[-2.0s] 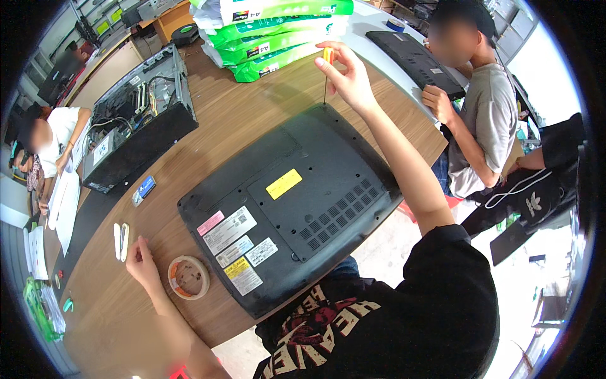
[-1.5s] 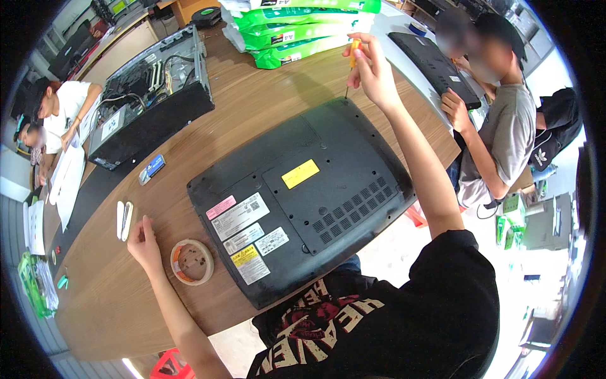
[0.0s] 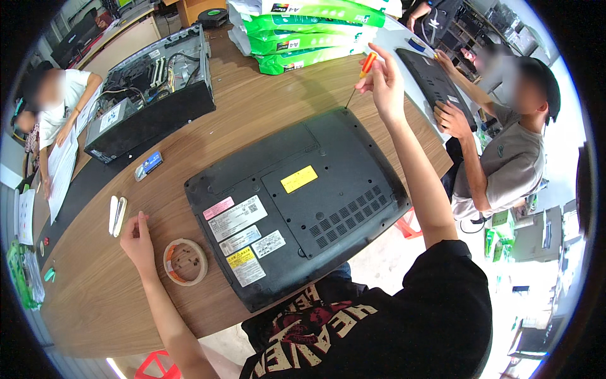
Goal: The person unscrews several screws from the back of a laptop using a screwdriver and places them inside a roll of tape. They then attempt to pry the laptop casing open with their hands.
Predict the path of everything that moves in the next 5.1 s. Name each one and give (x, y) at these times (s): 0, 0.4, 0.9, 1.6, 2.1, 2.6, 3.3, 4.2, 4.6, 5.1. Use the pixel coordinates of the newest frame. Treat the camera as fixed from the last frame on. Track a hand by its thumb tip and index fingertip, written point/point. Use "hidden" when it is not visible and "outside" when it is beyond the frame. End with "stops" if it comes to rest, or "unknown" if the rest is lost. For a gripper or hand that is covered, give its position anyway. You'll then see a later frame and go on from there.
right hand: (374, 61)/(368, 47) (364, 61)/(368, 57) (372, 63)/(369, 53) (376, 61)/(366, 50) (353, 62)/(366, 61) (362, 62)/(368, 61) (373, 65)/(366, 54) (373, 66)/(375, 53) (375, 67)/(377, 56) (368, 69)/(369, 55)

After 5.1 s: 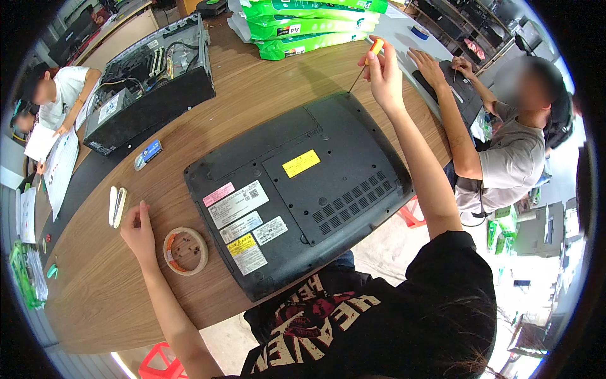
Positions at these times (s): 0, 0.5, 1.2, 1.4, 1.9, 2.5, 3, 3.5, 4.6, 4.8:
screwdriver with yellow and red handle: (366, 63) (359, 61) (367, 61) (370, 65) (373, 63) (375, 94) (358, 195) (431, 171) (438, 169) (428, 172)
left hand: (141, 203)/(145, 208) (141, 203)/(145, 209) (141, 203)/(146, 209) (142, 203)/(147, 209) (142, 202)/(148, 209) (211, 224)/(202, 203) (300, 256)/(297, 251) (179, 253)/(180, 269) (182, 247)/(179, 249) (190, 237)/(187, 238)
right hand: (369, 53)/(370, 39) (361, 50)/(364, 39) (375, 48)/(376, 33) (370, 48)/(376, 32) (378, 46)/(381, 32) (416, 64)/(391, 36) (403, 158)/(376, 127) (464, 165)/(456, 148) (469, 163)/(461, 152) (465, 163)/(453, 157)

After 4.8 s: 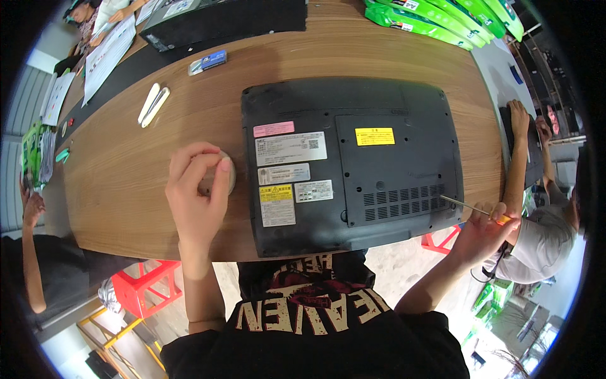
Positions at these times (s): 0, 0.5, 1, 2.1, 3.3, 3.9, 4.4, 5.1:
screwdriver with yellow and red handle: (483, 212) (451, 143) (369, 78) (358, 75) (340, 82) (351, 54) (350, 66) (336, 74)
left hand: (224, 162)/(220, 162) (276, 157)/(273, 159) (279, 178)/(265, 184) (247, 148)/(250, 171) (242, 143)/(246, 167) (342, 71)/(332, 15) (340, 76)/(336, 3) (337, 82)/(336, 66)
right hand: (517, 225)/(511, 213) (498, 152)/(480, 135) (386, 64)/(384, 69) (357, 62)/(361, 61) (331, 75)/(344, 73) (338, 63)/(345, 42) (345, 61)/(367, 38) (340, 73)/(351, 65)

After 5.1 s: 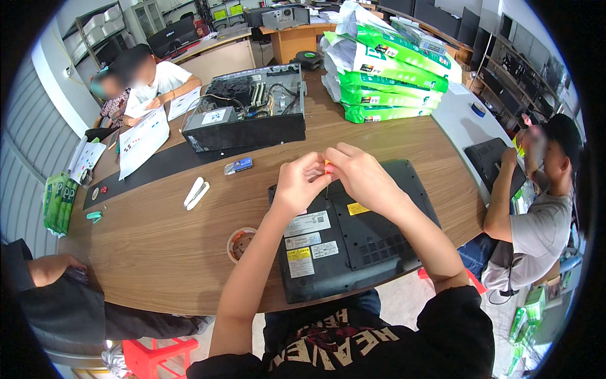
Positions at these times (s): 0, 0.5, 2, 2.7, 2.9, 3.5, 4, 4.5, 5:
screwdriver with yellow and red handle: (328, 171) (328, 176) (335, 180) (332, 173) (335, 174) (342, 169) (339, 168) (341, 165) (347, 169)
left hand: (329, 176)/(327, 165) (338, 176)/(330, 168) (341, 182)/(328, 147) (342, 181)/(335, 172) (342, 178)/(334, 167) (347, 176)/(339, 167) (347, 173)/(344, 151) (349, 170)/(338, 166) (355, 173)/(345, 165)
right hand: (329, 169)/(334, 164) (329, 168)/(340, 162) (339, 172)/(335, 168) (346, 165)/(331, 155) (347, 165)/(333, 155) (343, 161)/(340, 151) (344, 163)/(343, 154) (348, 158)/(347, 150) (348, 162)/(352, 155)

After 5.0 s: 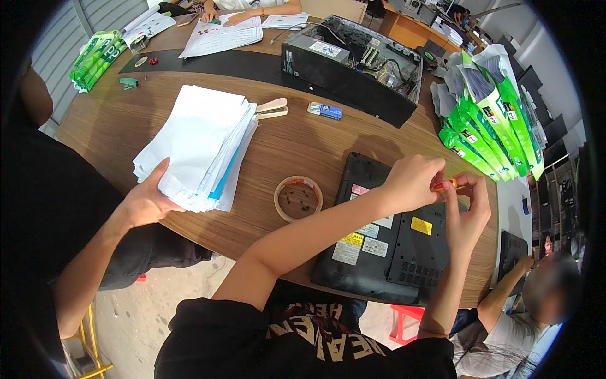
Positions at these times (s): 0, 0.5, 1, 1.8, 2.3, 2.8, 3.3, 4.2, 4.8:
screwdriver with yellow and red handle: (440, 187) (438, 190) (446, 173) (435, 173) (435, 180) (432, 177) (459, 181) (488, 243) (491, 244)
left hand: (442, 195)/(436, 180) (435, 198)/(428, 187) (436, 192)/(437, 183) (431, 181)/(422, 176) (432, 187)/(422, 185) (400, 135)/(390, 123) (398, 145)/(392, 134) (326, 162)/(319, 161) (354, 159)/(338, 149)
right hand: (449, 184)/(456, 181) (446, 190)/(449, 175) (436, 158)/(439, 132) (449, 164)/(450, 159) (442, 181)/(447, 170) (428, 181)/(446, 154) (455, 179)/(486, 157) (499, 250)/(524, 241) (496, 250)/(523, 245)

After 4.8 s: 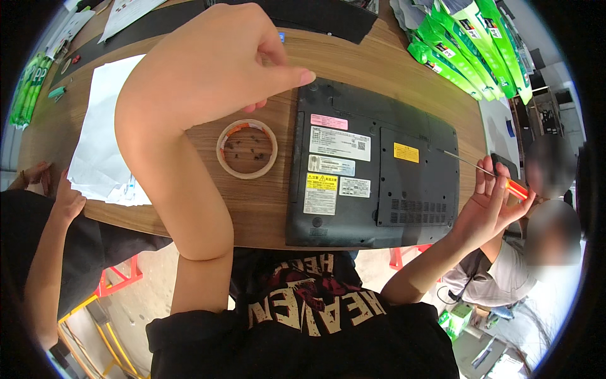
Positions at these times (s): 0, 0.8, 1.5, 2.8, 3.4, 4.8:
screwdriver with yellow and red handle: (495, 177) (474, 131) (480, 147) (469, 149) (477, 157) (481, 160)
left hand: (304, 81)/(281, 74) (372, 198)/(379, 190) (354, 178)/(360, 178) (353, 175)/(359, 174) (354, 176)/(360, 174) (499, 193)/(475, 139)
right hand: (503, 185)/(530, 181) (475, 126)/(492, 122) (477, 137)/(487, 132) (465, 152)/(466, 141) (480, 162)/(475, 156) (516, 160)/(491, 112)

